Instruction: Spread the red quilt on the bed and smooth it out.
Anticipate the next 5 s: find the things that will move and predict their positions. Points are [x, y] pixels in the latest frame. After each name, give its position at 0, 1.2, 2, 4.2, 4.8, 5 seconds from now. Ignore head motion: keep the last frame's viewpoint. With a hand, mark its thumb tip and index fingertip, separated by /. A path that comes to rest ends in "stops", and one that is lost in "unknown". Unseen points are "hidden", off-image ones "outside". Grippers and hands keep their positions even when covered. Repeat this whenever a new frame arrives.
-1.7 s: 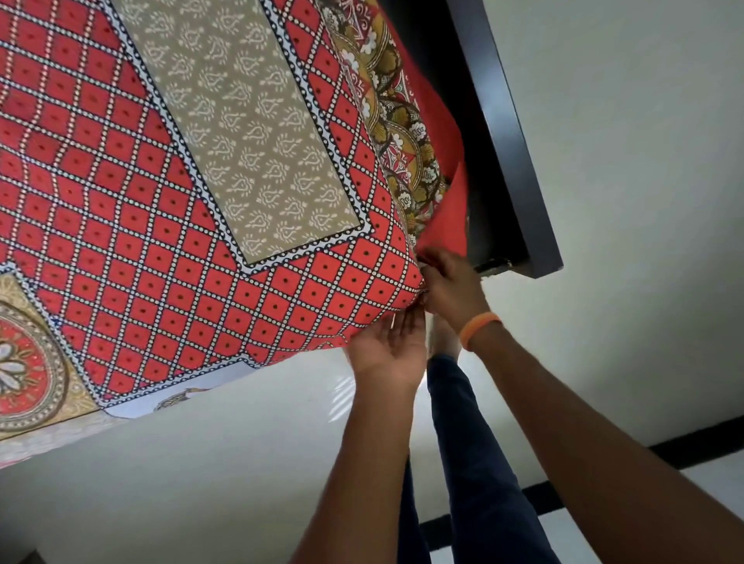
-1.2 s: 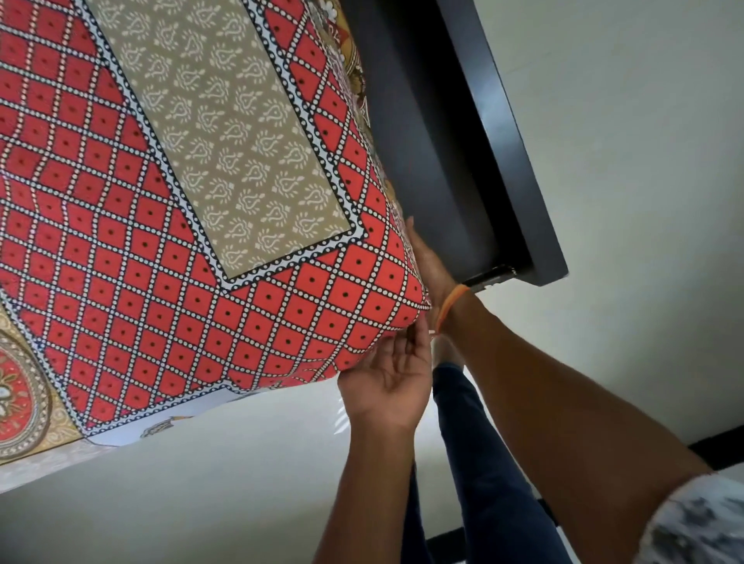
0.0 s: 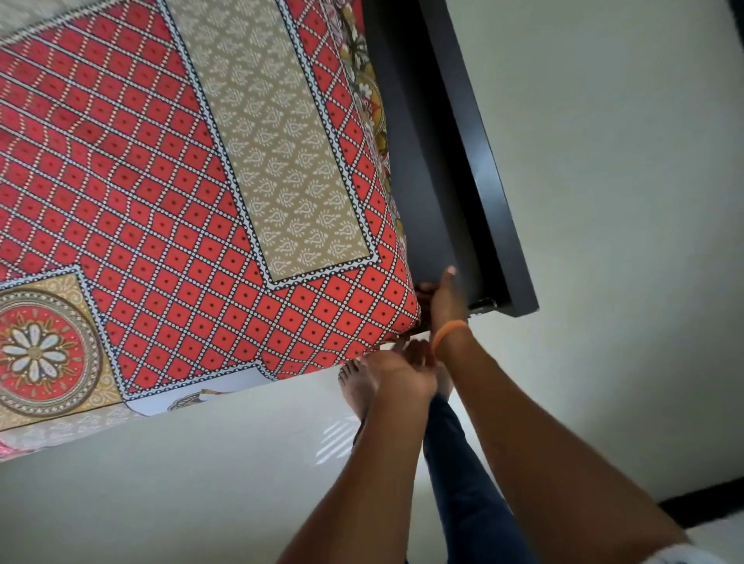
red patterned quilt: [163, 186] [163, 186] outside hidden outside outside

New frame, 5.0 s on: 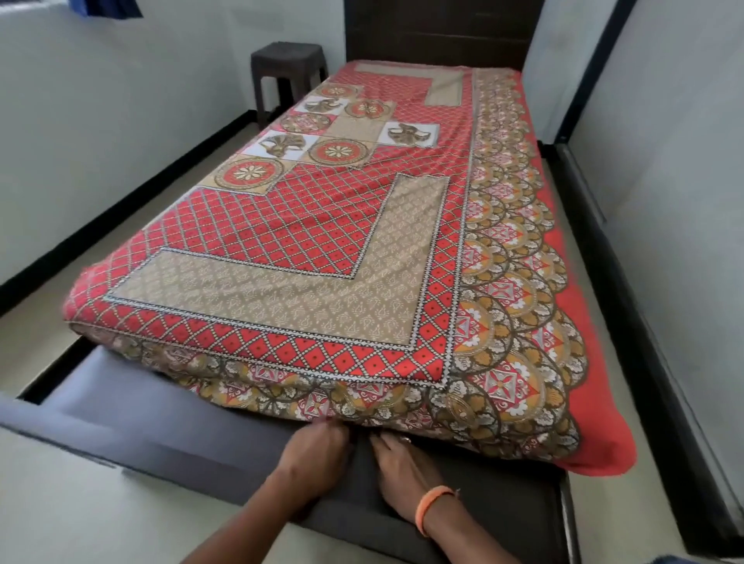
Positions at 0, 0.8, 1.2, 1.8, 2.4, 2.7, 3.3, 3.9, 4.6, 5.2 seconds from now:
red patterned quilt: [355, 192] [357, 202] [353, 199] [356, 200] [339, 203] [345, 200] [382, 192] [447, 187] [443, 187] [348, 212]
left hand: [349, 444]/[346, 435] [328, 410]/[324, 402] [251, 419]/[254, 392] [257, 406]/[253, 392] [196, 393]/[201, 366] [220, 400]/[225, 388] [555, 370]/[545, 361] [608, 341]/[588, 340] [597, 346]/[584, 336] unknown
right hand: [390, 460]/[372, 438] [332, 425]/[333, 403] [270, 433]/[262, 403] [257, 424]/[259, 391] [209, 412]/[208, 373] [223, 427]/[230, 407] [589, 378]/[603, 376] [606, 341]/[610, 375] [594, 375]/[602, 416] unknown

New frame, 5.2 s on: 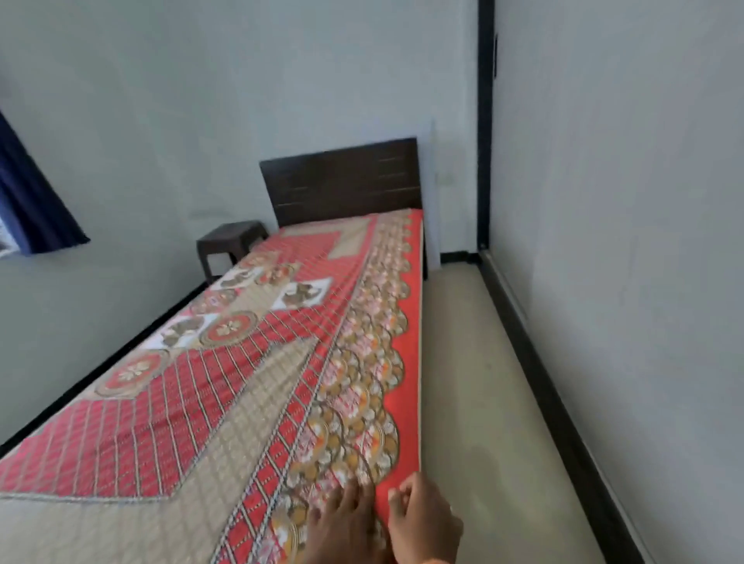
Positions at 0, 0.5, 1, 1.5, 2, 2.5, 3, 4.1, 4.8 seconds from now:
red patterned quilt: [269, 367] [276, 364] [276, 364] [276, 364] [276, 364] [276, 364] [347, 225] [357, 229] [278, 449]

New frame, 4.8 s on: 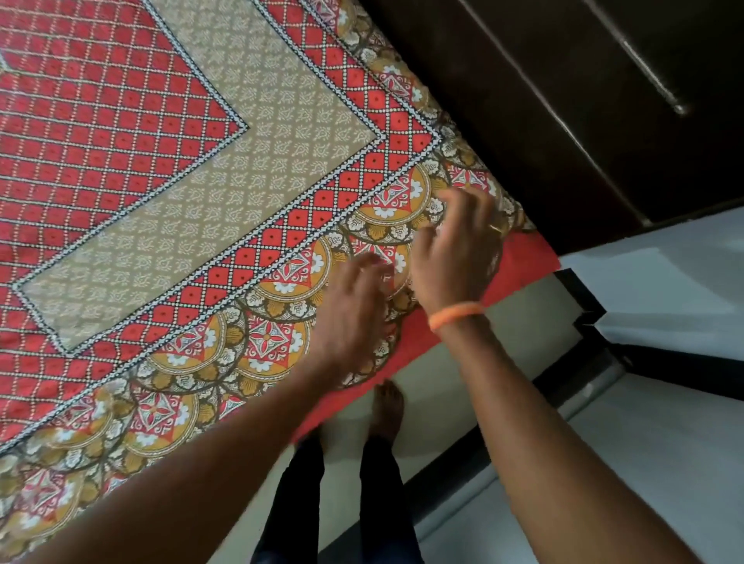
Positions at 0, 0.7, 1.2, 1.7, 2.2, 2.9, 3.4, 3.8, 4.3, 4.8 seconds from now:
red patterned quilt: [186, 221] [186, 221] [186, 221] outside outside outside outside outside outside outside
left hand: [383, 278]/[384, 263] [272, 353]/[259, 318] [121, 499]/[78, 509] [113, 534]/[146, 523] outside/[186, 550] [184, 515]/[194, 497] outside outside outside outside
right hand: [432, 222]/[440, 193] [303, 281]/[311, 251] [111, 467]/[108, 409] [138, 439]/[121, 409] [176, 523]/[139, 487] [142, 527]/[97, 501] outside outside outside outside

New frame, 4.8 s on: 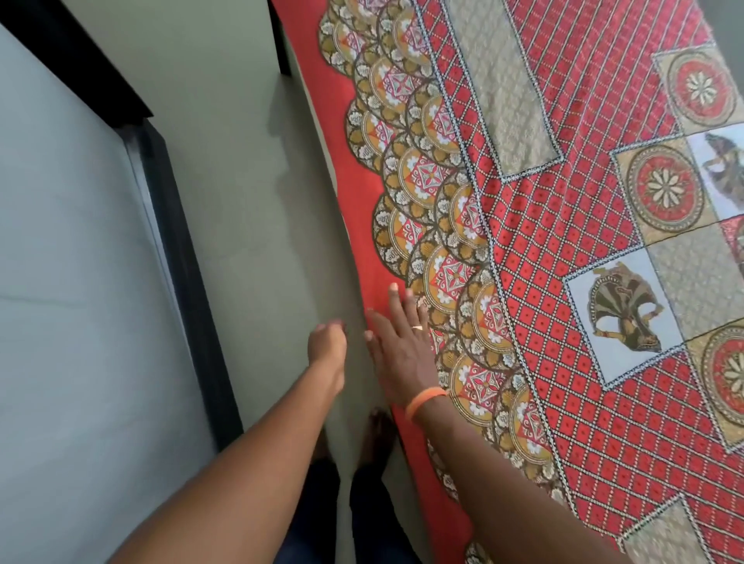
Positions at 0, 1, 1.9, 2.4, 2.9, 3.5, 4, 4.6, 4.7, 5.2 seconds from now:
red patterned quilt: [570, 267] [532, 196] [509, 153] [490, 148] [493, 134] [495, 164] [519, 160] [581, 237] stops
left hand: [343, 324]/[350, 324] [355, 182]/[358, 205] [303, 26]/[309, 59] outside/[284, 14] outside outside/[277, 0] outside outside outside outside
right hand: [369, 332]/[372, 318] [378, 181]/[413, 157] [314, 51]/[345, 32] outside outside outside outside outside outside outside

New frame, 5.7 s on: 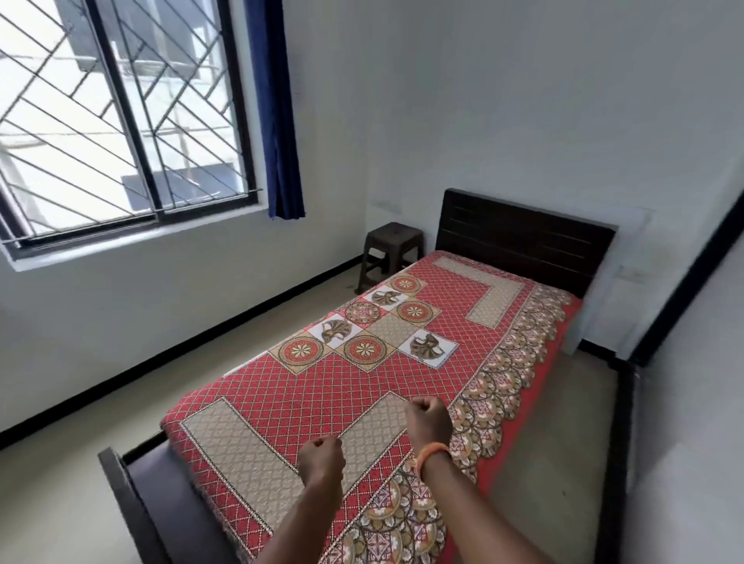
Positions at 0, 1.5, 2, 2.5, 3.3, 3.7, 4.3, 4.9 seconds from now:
red patterned quilt: [389, 372] [389, 372] [389, 372] [389, 372] [271, 358] [286, 363] [290, 353] [302, 333]
left hand: [334, 451]/[339, 450] outside [42, 341]/[38, 335] [132, 330]/[132, 329] [185, 415]/[181, 431] [176, 447]/[174, 458] [234, 367]/[234, 380] [240, 345]/[236, 345]
right hand: [408, 411]/[409, 408] [69, 403]/[75, 400] [130, 338]/[122, 335] [170, 331]/[169, 331] [191, 395]/[210, 386] [190, 397]/[206, 381] [249, 362]/[266, 367] [263, 344]/[280, 345]

